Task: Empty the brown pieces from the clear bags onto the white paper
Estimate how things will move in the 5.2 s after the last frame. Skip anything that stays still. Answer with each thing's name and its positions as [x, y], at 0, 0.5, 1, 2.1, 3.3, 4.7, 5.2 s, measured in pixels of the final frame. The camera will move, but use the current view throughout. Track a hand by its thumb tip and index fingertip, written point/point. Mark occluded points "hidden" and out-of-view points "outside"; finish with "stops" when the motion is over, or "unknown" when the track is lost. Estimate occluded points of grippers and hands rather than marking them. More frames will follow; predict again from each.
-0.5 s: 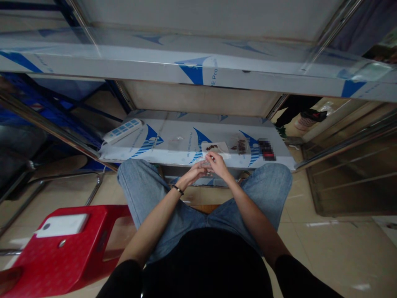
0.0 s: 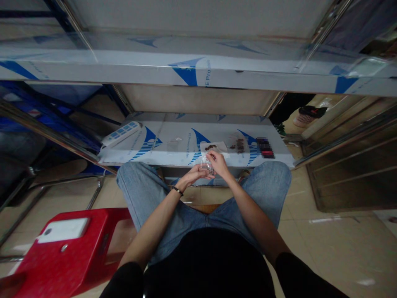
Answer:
small clear plastic bag: [207, 167] [205, 166] [204, 163] [205, 159] [204, 166] [202, 177] [203, 177]
left hand: [211, 174]/[212, 168] [212, 173]/[211, 171] [210, 172]/[210, 171] [205, 163]/[207, 162] [201, 160]/[200, 162] [200, 171]/[199, 172] [202, 170]/[201, 173]
right hand: [207, 155]/[206, 159] [207, 156]/[206, 159] [207, 157]/[205, 153] [210, 152]/[208, 157] [207, 160]/[207, 164] [205, 171]/[205, 173] [205, 169]/[205, 172]

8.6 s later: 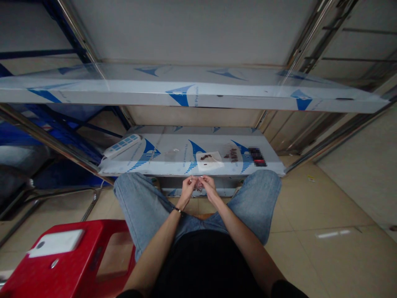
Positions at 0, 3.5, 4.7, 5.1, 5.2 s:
small clear plastic bag: [198, 184] hidden [233, 154] stops

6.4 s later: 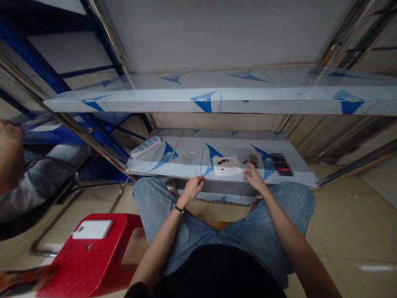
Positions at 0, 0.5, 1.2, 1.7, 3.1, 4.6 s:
small clear plastic bag: [190, 157] [189, 158] [193, 163] [214, 176] [216, 177] [213, 187]
left hand: [202, 182]/[206, 182] [191, 166]/[190, 160] [193, 158]/[195, 159] [212, 177]/[214, 173] [214, 179]/[213, 175] [215, 191]/[216, 190]
right hand: [244, 173]/[246, 164] [241, 176]/[240, 166] [239, 173]/[237, 167] [221, 177]/[220, 176] [221, 177]/[219, 178] [216, 191]/[212, 191]

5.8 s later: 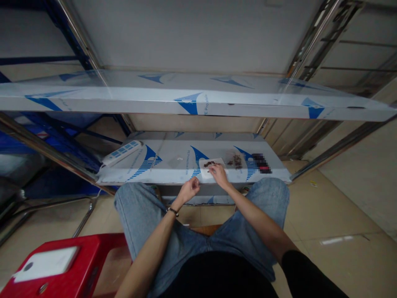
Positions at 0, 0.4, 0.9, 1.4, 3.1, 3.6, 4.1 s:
small brown piece: [208, 171] [208, 169] [203, 184] hidden hidden hidden hidden
left hand: [199, 188]/[198, 186] [199, 184]/[195, 182] [202, 197]/[204, 194] [204, 194]/[204, 192] [207, 192]/[207, 191] [205, 185]/[205, 185] [203, 183]/[202, 184]
right hand: [210, 170]/[208, 169] [209, 168]/[208, 169] [203, 185]/[202, 186] [198, 188]/[199, 189] [202, 184]/[201, 184] [212, 170]/[210, 172] unknown

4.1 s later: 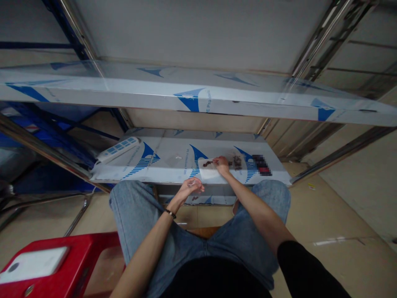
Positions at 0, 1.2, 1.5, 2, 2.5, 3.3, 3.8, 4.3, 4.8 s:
small clear plastic bag: [195, 184] [199, 191] [197, 190] [195, 189] [194, 189] [197, 191] [200, 189] [200, 188] [196, 188]
left hand: [202, 185]/[201, 185] [208, 195]/[208, 192] [207, 193]/[207, 191] [204, 189]/[204, 189] [202, 188]/[203, 188] [207, 193]/[207, 193] [211, 192]/[210, 191] [209, 189]/[208, 190] [206, 187]/[205, 187]

